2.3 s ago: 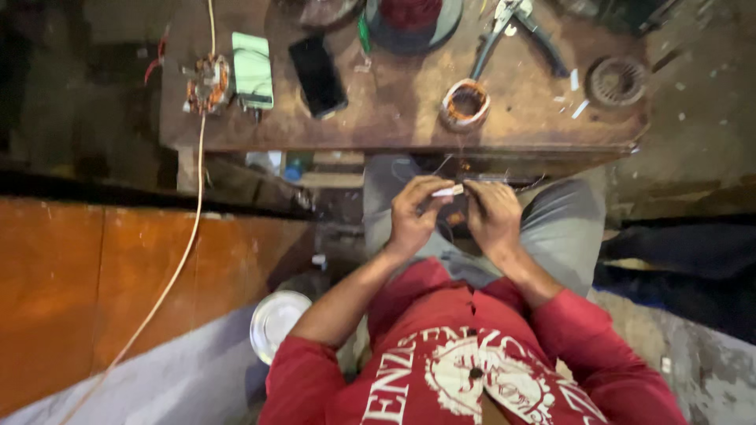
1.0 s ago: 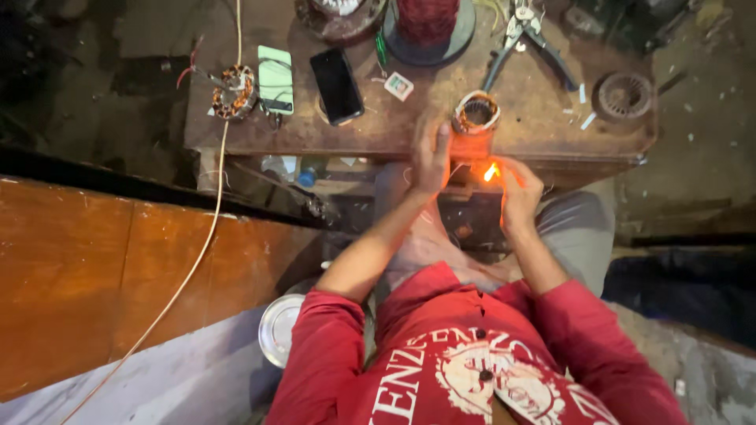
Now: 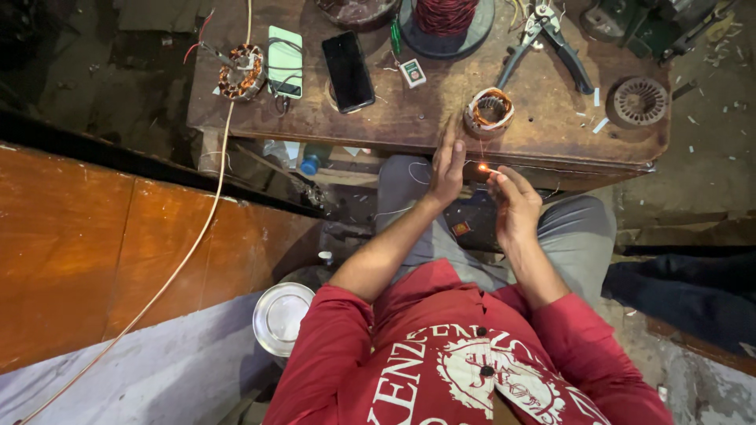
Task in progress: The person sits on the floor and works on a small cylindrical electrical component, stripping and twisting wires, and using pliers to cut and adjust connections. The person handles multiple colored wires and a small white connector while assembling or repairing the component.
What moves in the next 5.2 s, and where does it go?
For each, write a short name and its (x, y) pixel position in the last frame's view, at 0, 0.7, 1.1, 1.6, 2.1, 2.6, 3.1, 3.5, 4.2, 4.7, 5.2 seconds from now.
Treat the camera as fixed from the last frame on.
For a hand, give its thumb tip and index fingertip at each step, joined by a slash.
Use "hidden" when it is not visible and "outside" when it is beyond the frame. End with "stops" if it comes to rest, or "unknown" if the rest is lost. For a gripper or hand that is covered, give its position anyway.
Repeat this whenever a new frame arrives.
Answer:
left hand: (459, 142)/(455, 112) (459, 140)/(455, 110) (460, 140)/(456, 111) (458, 141)/(455, 111) (459, 140)/(458, 112) (458, 142)/(457, 116) (440, 156)/(453, 135) (298, 220)/(262, 201) outside (286, 214)/(215, 217) (475, 198)/(459, 167)
right hand: (503, 178)/(502, 169) (504, 181)/(503, 171) (500, 178)/(499, 168) (503, 179)/(502, 171) (501, 177)/(501, 167) (505, 177)/(505, 169) (617, 158)/(590, 172) (461, 230)/(475, 217) (453, 243)/(457, 239) (461, 229)/(470, 224) (499, 204)/(503, 201)

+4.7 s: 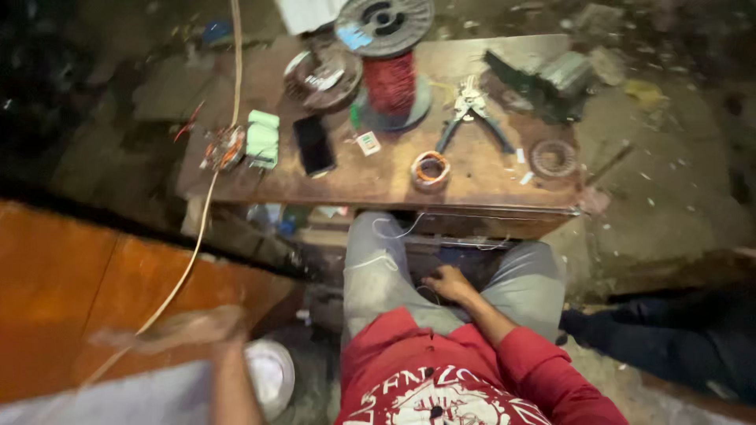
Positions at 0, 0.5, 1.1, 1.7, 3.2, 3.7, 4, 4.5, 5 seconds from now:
left hand: (234, 263)/(165, 268) (421, 244)/(403, 217) (394, 226)/(380, 211) (392, 221)/(382, 208) (437, 203)/(445, 209) (436, 207)/(442, 215) (437, 213)/(442, 220) (438, 209)/(442, 218) (434, 205)/(439, 213)
right hand: (422, 280)/(432, 275) (451, 252)/(455, 249) (441, 223)/(448, 210) (433, 273)/(431, 273) (432, 245)/(426, 240) (442, 226)/(438, 229) (440, 230)/(434, 229) (438, 226)/(434, 222) (438, 232)/(432, 229)

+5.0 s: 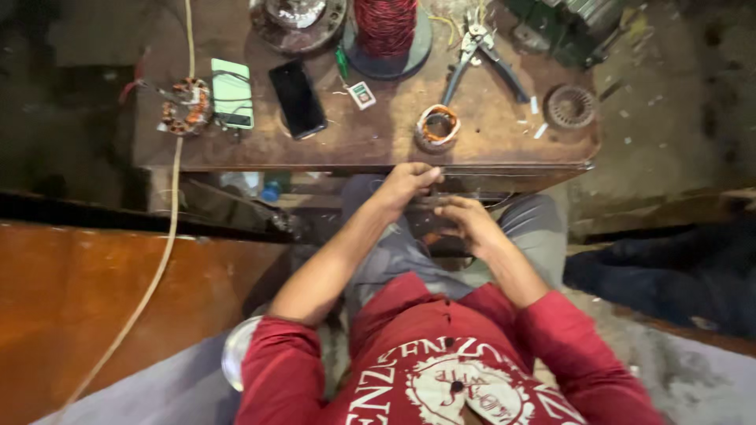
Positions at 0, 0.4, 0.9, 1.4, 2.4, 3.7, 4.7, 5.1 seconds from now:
left hand: (436, 170)/(440, 177) (431, 212)/(433, 203) (433, 168)/(445, 172) (431, 174)/(438, 182) (401, 180)/(408, 179) (428, 185)/(434, 190) (419, 183)/(429, 180) (418, 174)/(427, 175)
right hand: (443, 202)/(435, 198) (430, 179)/(425, 178) (439, 206)/(437, 206) (434, 189)/(424, 185) (412, 202)/(402, 201) (428, 220)/(421, 213) (428, 198)/(424, 196) (438, 207)/(427, 203)

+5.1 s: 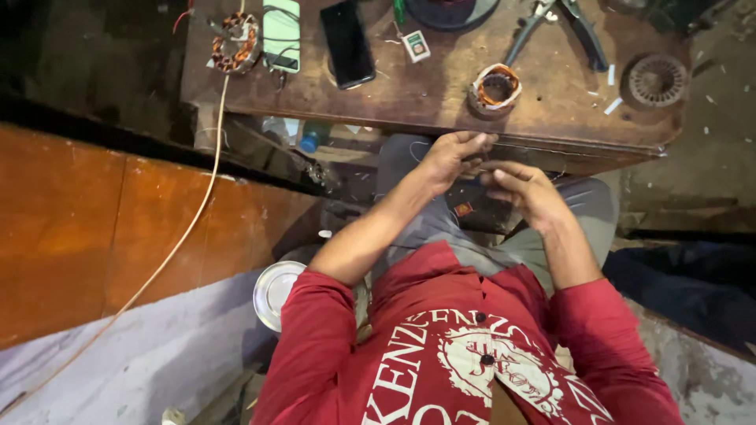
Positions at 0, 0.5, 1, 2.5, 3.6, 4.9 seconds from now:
left hand: (483, 138)/(492, 142) (488, 141)/(494, 144) (490, 146)/(497, 152) (472, 175)/(476, 188) (523, 150)/(560, 126) (553, 170)/(559, 165)
right hand: (500, 175)/(488, 170) (499, 181)/(490, 173) (498, 182)/(493, 173) (501, 140)/(492, 140) (552, 154)/(553, 148) (572, 173)/(578, 168)

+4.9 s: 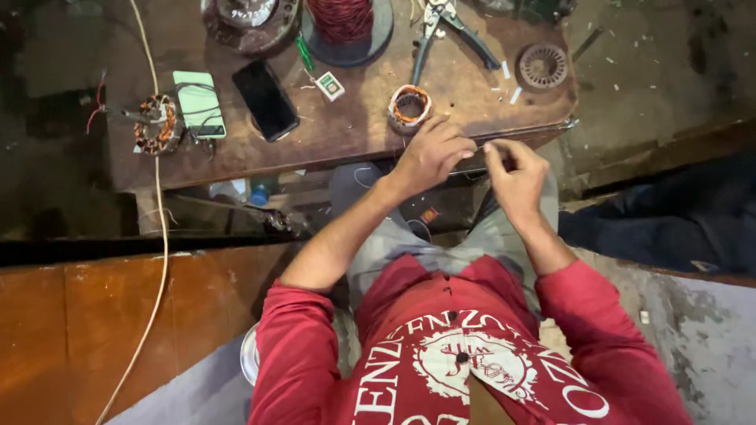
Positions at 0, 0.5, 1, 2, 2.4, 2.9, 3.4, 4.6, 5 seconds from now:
left hand: (467, 164)/(471, 158) (467, 164)/(472, 157) (478, 277)/(484, 258) (399, 153)/(408, 157) (398, 152)/(407, 154) (400, 170)/(408, 172) (348, 227)/(349, 224) (376, 195)/(371, 192) (376, 201)/(376, 199)
right hand: (486, 160)/(490, 154) (494, 158)/(499, 155) (424, 173)/(426, 163) (409, 168)/(398, 163) (415, 183)/(407, 177) (433, 195)/(427, 190) (448, 199)/(452, 198) (440, 207)/(449, 198) (439, 208)/(447, 199)

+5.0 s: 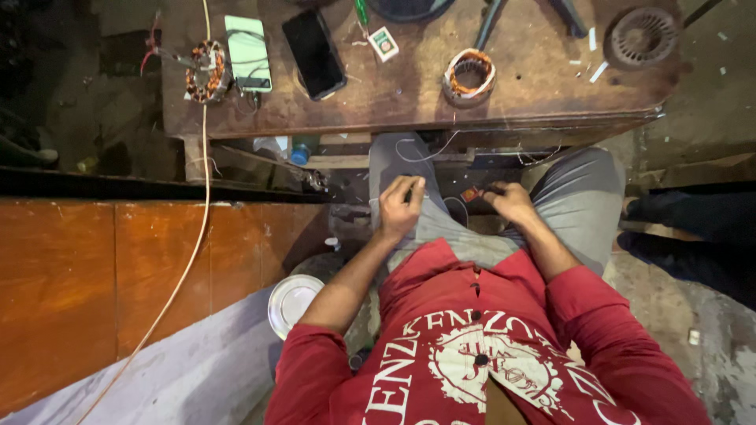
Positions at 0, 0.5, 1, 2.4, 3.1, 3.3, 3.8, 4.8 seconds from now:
bunch of thin beige wires: hidden hidden outside hidden hidden outside outside (528, 93)
left hand: (420, 180)/(420, 178) (424, 179)/(423, 179) (390, 132)/(373, 113) (403, 86)/(393, 73) (404, 89)/(395, 75) (405, 91)/(397, 77) (411, 71)/(405, 60) (498, 14)/(494, 18)
right hand: (483, 193)/(493, 184) (481, 194)/(492, 187) (614, 104)/(616, 92) outside outside outside outside (560, 28)/outside

